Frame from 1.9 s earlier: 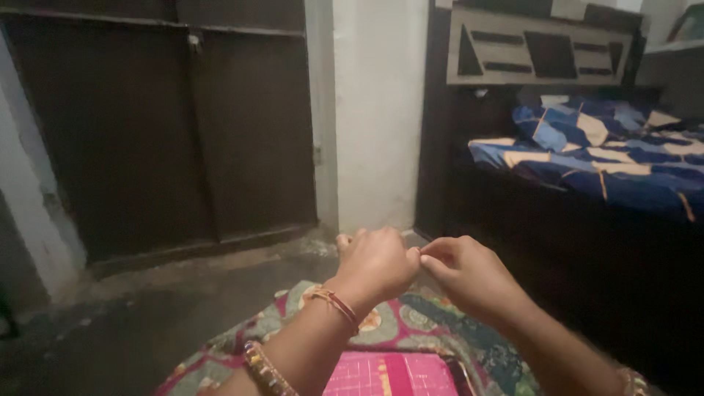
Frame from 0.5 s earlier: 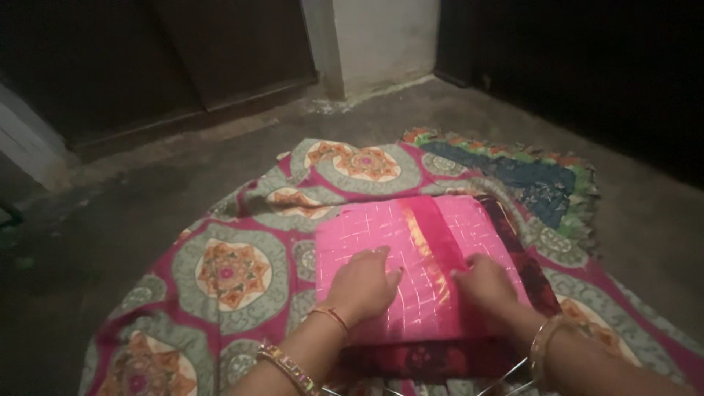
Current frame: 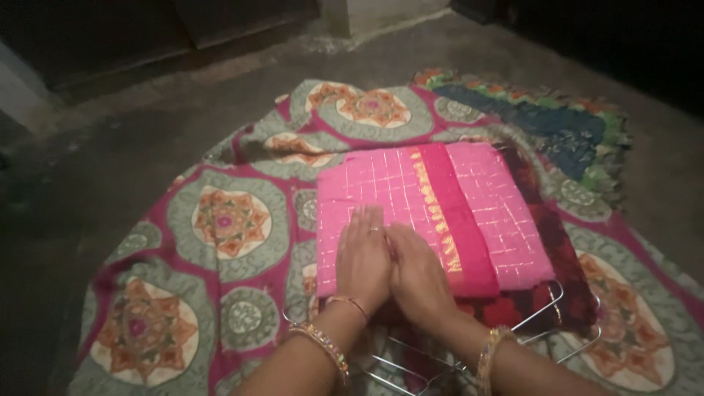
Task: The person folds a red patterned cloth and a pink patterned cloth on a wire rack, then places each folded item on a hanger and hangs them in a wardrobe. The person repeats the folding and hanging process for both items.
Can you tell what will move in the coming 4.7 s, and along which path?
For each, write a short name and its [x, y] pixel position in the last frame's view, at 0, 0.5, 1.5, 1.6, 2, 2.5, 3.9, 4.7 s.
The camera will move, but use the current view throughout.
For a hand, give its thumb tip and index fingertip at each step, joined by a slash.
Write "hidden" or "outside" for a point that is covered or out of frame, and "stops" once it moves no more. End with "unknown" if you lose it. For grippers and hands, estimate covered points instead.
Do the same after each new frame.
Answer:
left hand: [388, 242]/[375, 209] [392, 242]/[378, 212] [390, 244]/[379, 214] [390, 243]/[379, 214] [390, 242]/[378, 212] [391, 241]/[379, 212] [448, 221]/[443, 186] [389, 167]/[370, 151]
right hand: [394, 250]/[389, 229] [467, 223]/[476, 195] [452, 202]/[470, 176] [467, 201]/[486, 178] [411, 240]/[418, 209] [461, 219]/[474, 195] [469, 220]/[471, 203] [470, 223]/[471, 203]

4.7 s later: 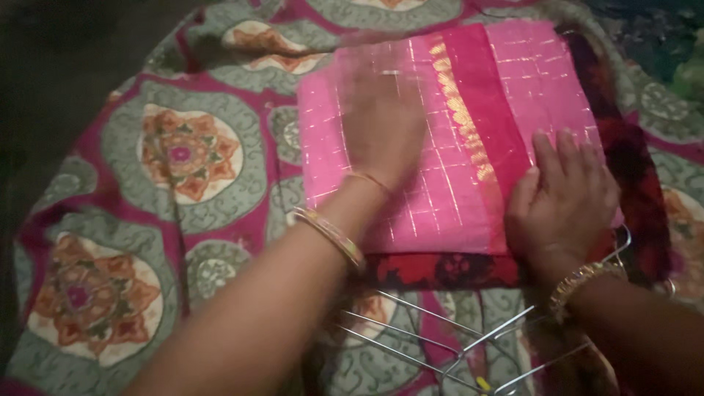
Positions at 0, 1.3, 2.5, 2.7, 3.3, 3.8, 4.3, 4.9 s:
left hand: [417, 76]/[388, 47] [467, 143]/[440, 97] [401, 211]/[383, 164] [409, 184]/[396, 140] [401, 193]/[384, 156] [395, 188]/[387, 147] [395, 188]/[383, 156] [394, 182]/[385, 142]
right hand: [533, 176]/[540, 144] [522, 168]/[533, 138] [487, 217]/[497, 198] [457, 187]/[452, 165] [381, 162]/[379, 120] [434, 105]/[426, 89] [373, 143]/[370, 105] [461, 52]/[484, 29]

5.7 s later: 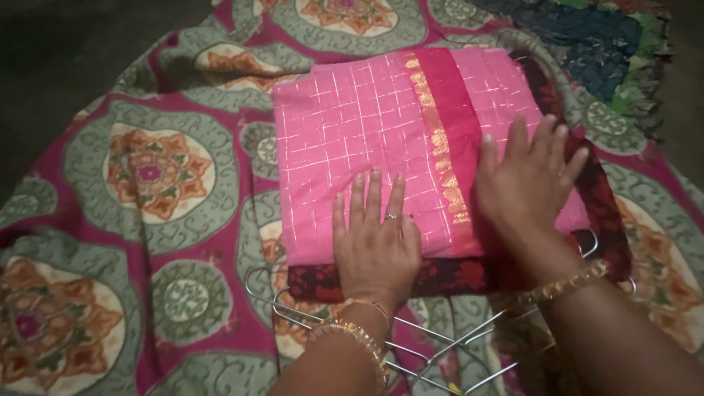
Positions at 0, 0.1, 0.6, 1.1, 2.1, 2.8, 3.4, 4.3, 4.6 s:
folded pink checked sari: [418, 156] [418, 156] [418, 156] [418, 156] [390, 165] [383, 184] hidden hidden hidden
metal hanger with yellow tip: [429, 358] [429, 358] [429, 358] [429, 358] [399, 343] [427, 362] hidden hidden hidden
left hand: [408, 217]/[398, 173] [409, 216]/[399, 174] [405, 213]/[397, 171] [407, 209]/[399, 168] [299, 222]/[269, 187] [451, 243]/[418, 287] unknown
right hand: [478, 135]/[518, 107] [441, 146]/[473, 105] [434, 96]/[448, 65] [418, 177]/[428, 134] [495, 235]/[502, 254] [536, 217]/[524, 204] [625, 314]/[552, 267] unknown

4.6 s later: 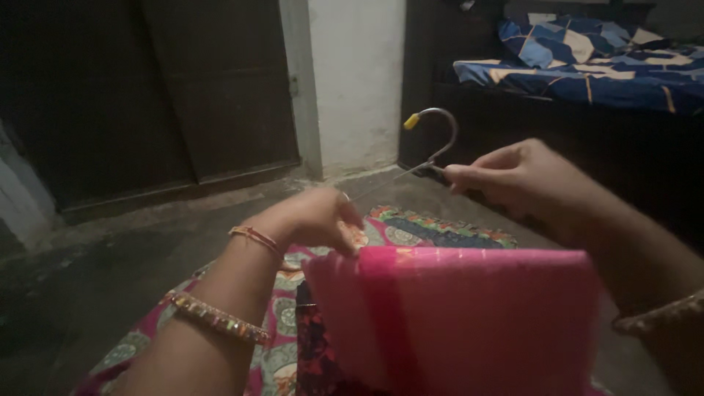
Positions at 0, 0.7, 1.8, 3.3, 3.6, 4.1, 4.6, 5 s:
folded pink checked sari: [456, 321] [448, 345] [404, 303] [398, 293] stops
metal hanger with yellow tip: [427, 176] [431, 206] outside outside stops
left hand: [354, 258]/[361, 225] [333, 303]/[346, 291] [342, 384]/[343, 383] [382, 324]/[376, 298] stops
right hand: [448, 173]/[457, 197] [447, 210]/[448, 225] outside [448, 299]/[452, 282] [392, 309]/[389, 288] [443, 268]/[449, 253] [409, 251]/[414, 238] [426, 261]/[433, 245]

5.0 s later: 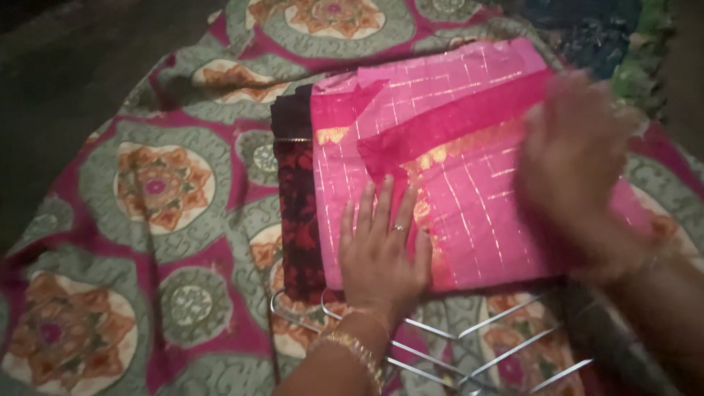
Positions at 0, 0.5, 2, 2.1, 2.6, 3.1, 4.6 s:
left hand: [422, 232]/[408, 184] [423, 235]/[409, 187] [391, 202]/[375, 151] [473, 246]/[471, 193] [449, 188]/[436, 140] [540, 259]/[538, 203] [419, 142]/[403, 105]
right hand: [531, 117]/[552, 80] [542, 208]/[584, 165] [503, 248]/[525, 205] [501, 250]/[523, 206] [508, 254]/[528, 208] [487, 263]/[522, 210] [492, 251]/[511, 207]

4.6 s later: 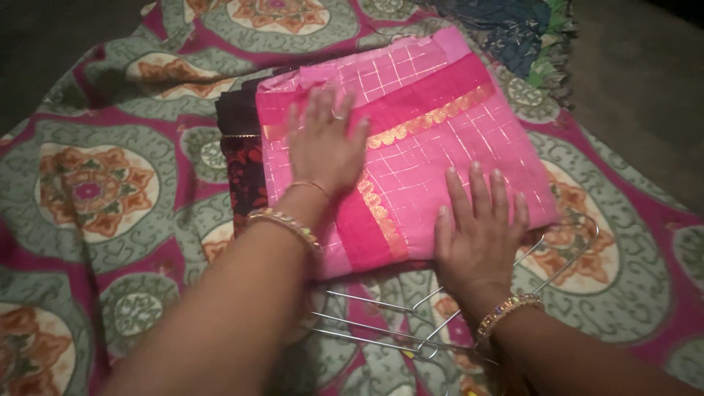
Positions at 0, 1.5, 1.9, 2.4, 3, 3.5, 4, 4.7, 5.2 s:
left hand: [367, 119]/[349, 86] [350, 175]/[332, 138] [352, 172]/[335, 137] [351, 172]/[334, 137] [349, 170]/[332, 136] [350, 178]/[330, 147] [347, 179]/[328, 145] [354, 169]/[335, 135] [353, 169]/[334, 133]
right hand: [442, 211]/[454, 169] [425, 203]/[439, 168] [394, 181]/[402, 143] [456, 149]/[470, 118] [461, 105]/[475, 84] [335, 134]/[337, 103] [443, 70]/[445, 79] [471, 146]/[491, 118] [428, 190]/[443, 153]

